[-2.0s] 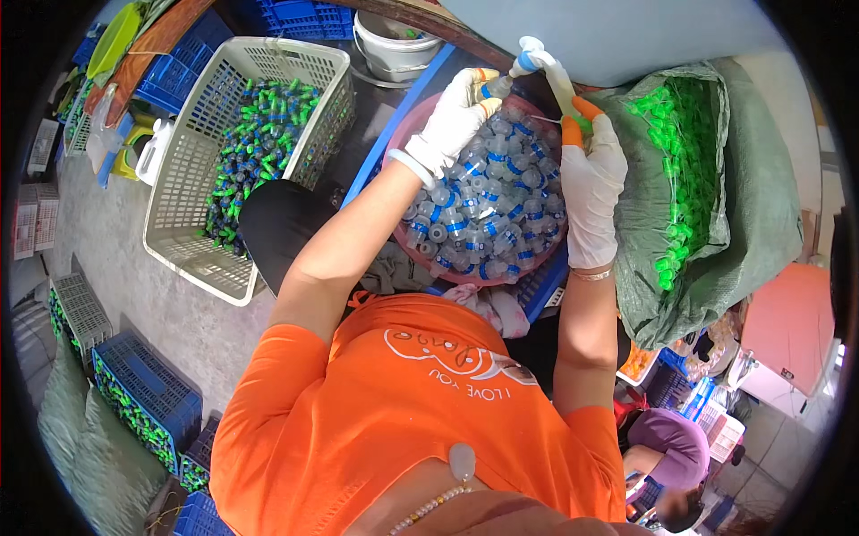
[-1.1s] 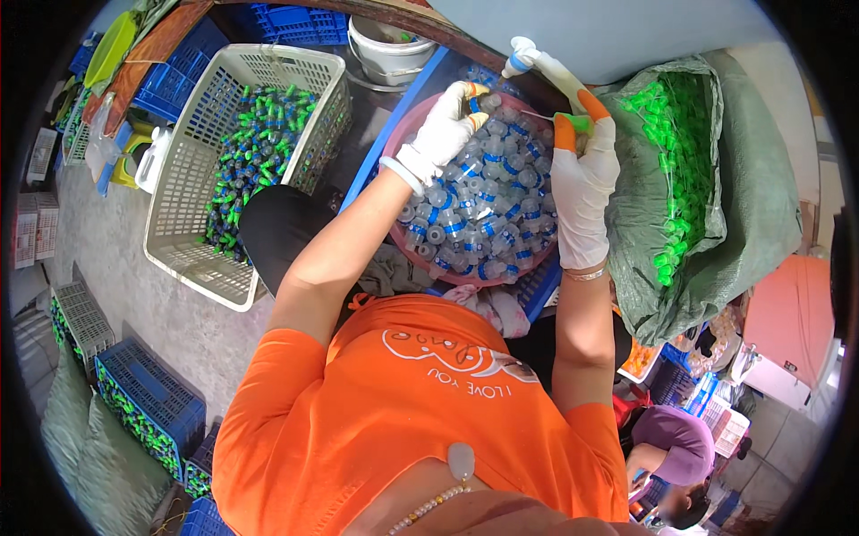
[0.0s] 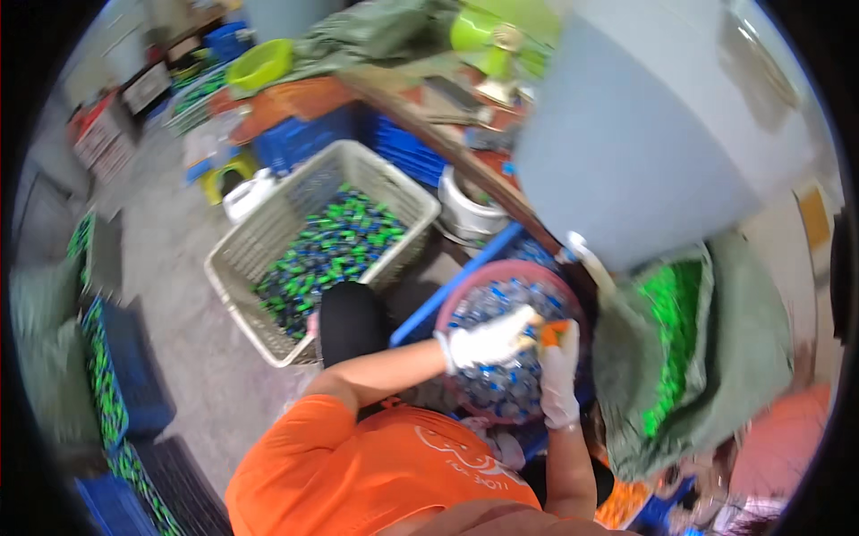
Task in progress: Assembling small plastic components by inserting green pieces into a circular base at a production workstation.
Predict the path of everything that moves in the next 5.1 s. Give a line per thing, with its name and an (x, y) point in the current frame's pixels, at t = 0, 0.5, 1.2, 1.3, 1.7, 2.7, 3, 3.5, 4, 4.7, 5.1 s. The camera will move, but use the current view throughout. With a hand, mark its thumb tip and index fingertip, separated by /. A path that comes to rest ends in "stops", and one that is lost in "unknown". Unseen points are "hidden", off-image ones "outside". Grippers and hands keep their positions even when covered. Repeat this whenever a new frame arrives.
small clear bottle with blue label: (532, 331) (512, 341) hidden hidden hidden hidden hidden hidden hidden hidden hidden
small clear bottle with blue label: hidden hidden hidden hidden (529, 308) (543, 271) (544, 270) (536, 298) (546, 329) (536, 346) (523, 343)
green spray cap with tube: hidden hidden hidden (655, 340) (617, 341) (596, 307) (596, 307) (586, 311) (565, 330) (547, 356) hidden
left hand: (531, 343)/(536, 329) (508, 356)/(516, 338) (492, 318)/(501, 307) (516, 316)/(525, 305) (532, 316)/(532, 299) (546, 283)/(548, 264) (545, 284)/(547, 265) (532, 309)/(541, 290) (541, 338)/(552, 317) (531, 351)/(546, 338) (517, 354)/(531, 337)
right hand: (546, 332)/(548, 328) (529, 343)/(515, 334) (658, 344)/(662, 336) (654, 345)/(662, 336) (606, 335)/(618, 334) (589, 308)/(595, 292) (590, 305)/(595, 290) (578, 310)/(588, 296) (554, 327)/(552, 324) (540, 349)/(533, 354) (541, 348)/(541, 345)

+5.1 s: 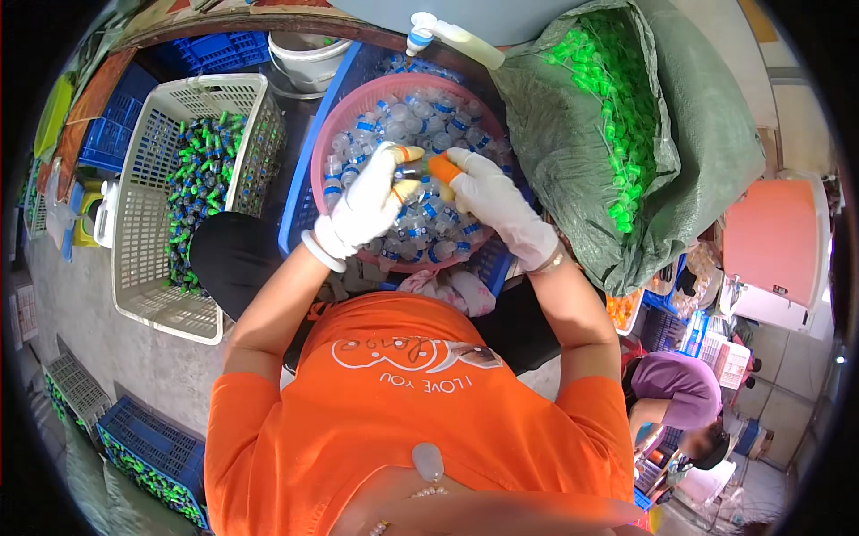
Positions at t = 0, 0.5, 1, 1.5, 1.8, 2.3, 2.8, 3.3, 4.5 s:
small clear bottle with blue label: hidden hidden hidden (401, 77) (406, 71) (403, 74) (403, 95) (430, 175) hidden
green spray cap with tube: hidden hidden (554, 111) (513, 83) (498, 88) (493, 89) (501, 95) hidden hidden
white tap lever: (471, 44) (471, 44) (471, 44) (469, 45) (463, 56) (458, 55) (467, 47) stops
left hand: (413, 186)/(419, 157) (371, 151)/(371, 133) (396, 135)/(395, 115) (391, 85)/(402, 70) (412, 83)/(411, 61) (408, 83)/(408, 62) (408, 106)/(409, 84) (445, 186)/(439, 168) (271, 144)/(257, 121)
right hand: (440, 166)/(440, 161) (581, 91)/(584, 79) (537, 113)/(552, 101) (495, 85)/(503, 62) (489, 91)/(485, 67) (484, 93)/(478, 73) (484, 98)/(488, 73) (450, 173)/(448, 159) (508, 203)/(517, 189)

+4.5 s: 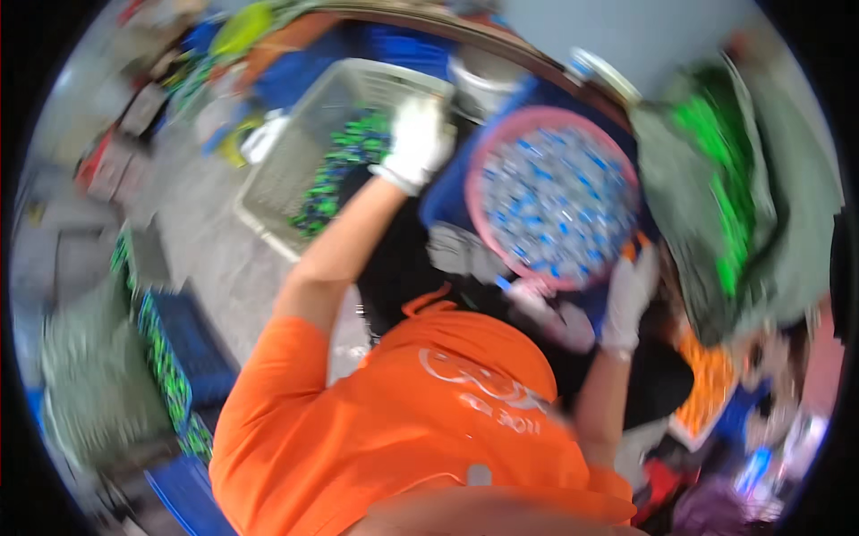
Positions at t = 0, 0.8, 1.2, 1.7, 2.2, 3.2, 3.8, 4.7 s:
green woven sack of caps: (729, 188) (729, 188) (729, 188) (729, 188) (729, 188) (753, 209) (735, 216) (736, 207)
left hand: (452, 123)/(446, 101) (588, 260)/(611, 248) (562, 213)/(583, 195) (504, 172)/(503, 142) (511, 181)/(508, 147) (498, 178)/(494, 149) (505, 177)/(504, 148) (501, 181)/(496, 151)
right hand: (630, 247)/(640, 239) (606, 263)/(618, 247) (601, 259)/(615, 249) (616, 198)/(629, 190) (562, 186)/(576, 173) unknown

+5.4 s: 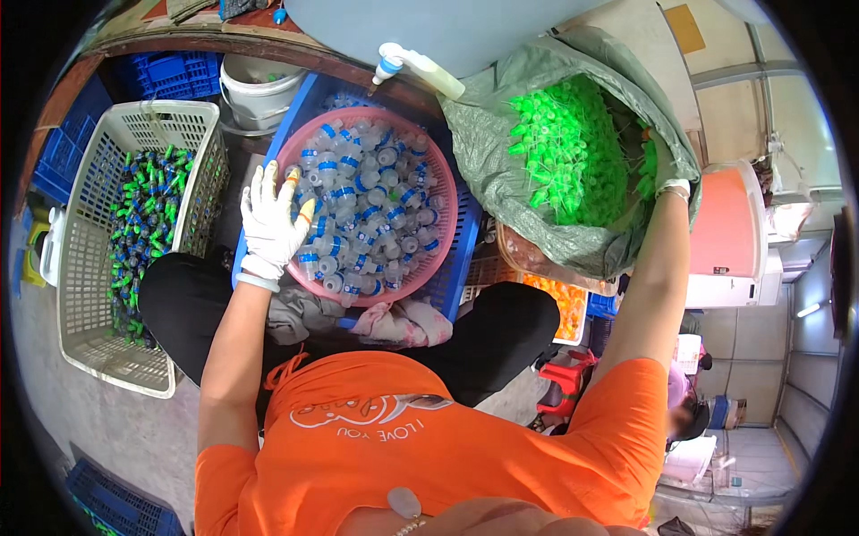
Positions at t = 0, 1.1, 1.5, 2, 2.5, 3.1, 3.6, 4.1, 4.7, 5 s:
handful of green spray caps: (648, 167) (390, 168) (397, 185) (397, 185) (397, 185) (397, 185) (397, 185) (397, 185) hidden hidden
handful of green spray caps: hidden hidden hidden hidden hidden hidden (625, 177) (601, 143) (390, 187) (378, 182)
right hand: (652, 135)/(659, 127) (373, 186)/(388, 155) (449, 143)/(462, 137) (621, 127)/(637, 116) (580, 156)/(608, 141) (565, 154)/(582, 142) (622, 160)/(632, 144) (595, 151)/(595, 128) (398, 184)/(392, 154) (390, 200)/(380, 168)

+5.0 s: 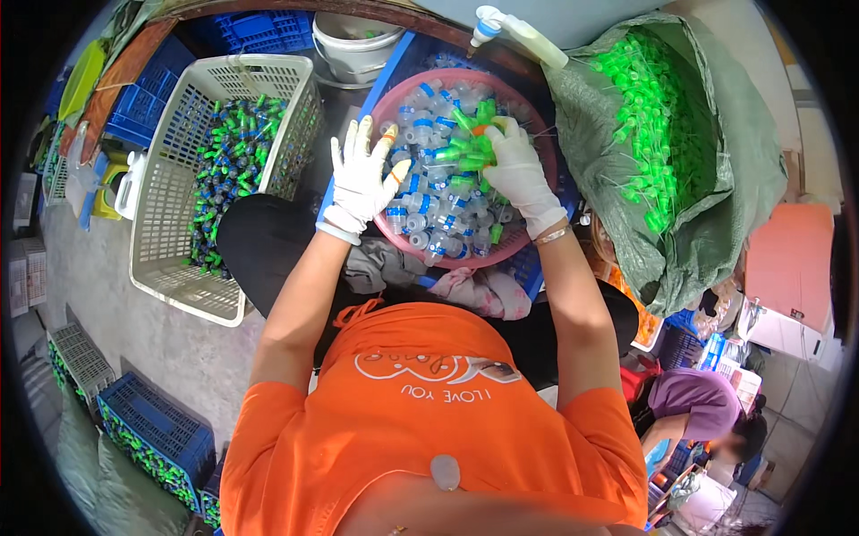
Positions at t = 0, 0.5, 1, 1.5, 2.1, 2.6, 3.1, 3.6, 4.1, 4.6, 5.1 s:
small clear bottle with blue label: hidden hidden hidden (398, 124) (456, 68) (458, 67) (461, 67) (456, 116) (457, 147) (456, 189) (438, 216)
green spray cap with tube: hidden hidden hidden hidden (555, 93) (537, 100) (519, 107) (502, 114) (495, 140) (485, 189) (469, 212)
white tap lever: (537, 43) (537, 43) (537, 43) (537, 43) (534, 41) (518, 51) (518, 51) (535, 44) stops
left hand: (403, 165)/(393, 129) (406, 143)/(425, 120) (436, 142)/(434, 121) (410, 134)/(404, 111) (464, 84)/(462, 59) (466, 81)/(460, 57) (468, 82)/(463, 59) (458, 134)/(463, 106) (467, 167)/(473, 139) (465, 205)/(464, 180) (447, 228)/(447, 198)
right hand: (488, 165)/(481, 132) (487, 152)/(483, 120) (463, 139)/(459, 122) (461, 133)/(462, 117) (542, 101)/(545, 72) (540, 87)/(534, 71) (540, 87)/(536, 68) (507, 126)/(503, 107) (481, 147)/(480, 112) (480, 197)/(476, 171) (450, 216)/(456, 206)

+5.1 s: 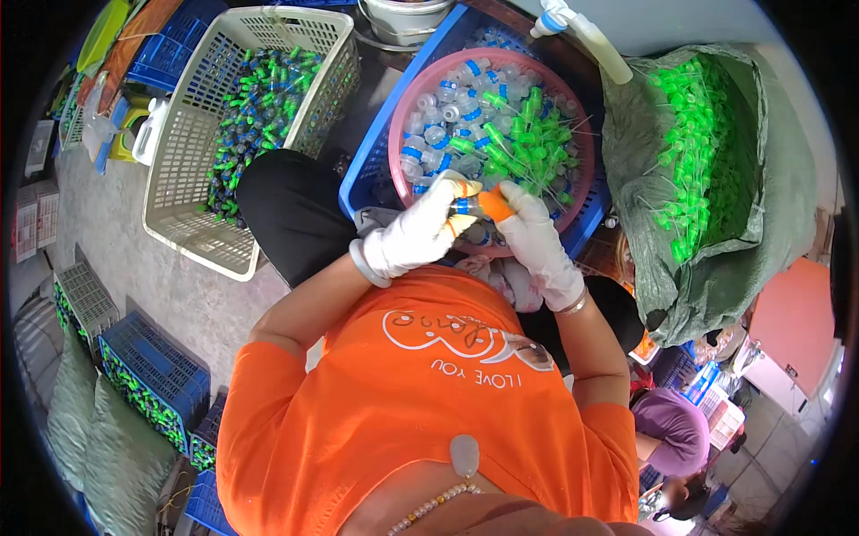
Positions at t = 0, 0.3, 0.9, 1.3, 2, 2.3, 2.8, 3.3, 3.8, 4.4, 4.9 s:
small clear bottle with blue label: hidden hidden (491, 64) (515, 58) (514, 54) (514, 54) (512, 88) (537, 139) (509, 126) hidden hidden
green spray cap with tube: hidden hidden (582, 129) (620, 88) (608, 98) (604, 97) (592, 105) (566, 121) (541, 137) hidden hidden
white tap lever: (601, 50) (601, 50) (601, 50) (603, 47) (584, 54) (583, 55) (601, 49) stops
left hand: (475, 219)/(479, 188) (375, 112)/(362, 93) (501, 88)/(502, 62) (520, 70)/(517, 46) (517, 70)/(518, 46) (514, 70)/(519, 46) (514, 101)/(520, 71) (539, 161)/(542, 124) (513, 149)/(520, 123) (382, 96)/(384, 75) (456, 118)/(455, 102)
right hand: (480, 206)/(487, 196) (499, 163)/(498, 138) (549, 128)/(572, 119) (605, 86)/(629, 59) (592, 96)/(599, 76) (589, 95)/(597, 78) (581, 100)/(591, 81) (553, 133)/(550, 130) (535, 140)/(532, 122) (526, 153)/(526, 136) (519, 160)/(512, 134)

